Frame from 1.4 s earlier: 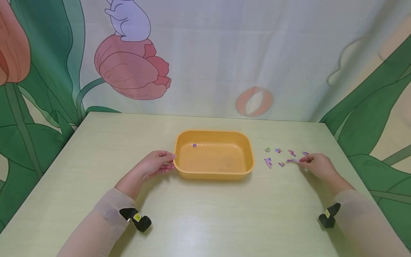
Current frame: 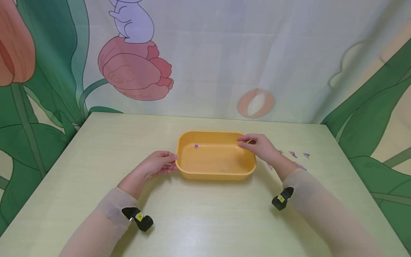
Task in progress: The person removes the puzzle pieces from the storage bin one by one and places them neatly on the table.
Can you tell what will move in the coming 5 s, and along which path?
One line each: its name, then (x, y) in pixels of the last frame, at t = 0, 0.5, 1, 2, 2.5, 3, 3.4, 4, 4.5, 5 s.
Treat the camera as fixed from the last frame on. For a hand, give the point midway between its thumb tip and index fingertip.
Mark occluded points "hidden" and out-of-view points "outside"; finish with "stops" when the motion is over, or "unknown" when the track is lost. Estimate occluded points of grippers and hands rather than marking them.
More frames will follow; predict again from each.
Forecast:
small round purple puzzle piece: (196, 146) (196, 146) (196, 146) (196, 151) (197, 155) (205, 152) (229, 149) (254, 151) (269, 153) (294, 156)
right hand: (236, 142) (219, 142) (202, 144) (198, 153) (197, 155) (205, 151) (227, 149) (250, 151) (263, 152) (288, 155)

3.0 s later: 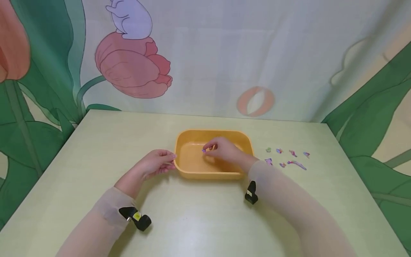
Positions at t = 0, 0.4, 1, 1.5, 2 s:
small round purple puzzle piece: (204, 151) (228, 148) (253, 150) (269, 152) (295, 155)
right hand: (204, 150) (226, 148) (250, 150) (263, 151) (288, 154)

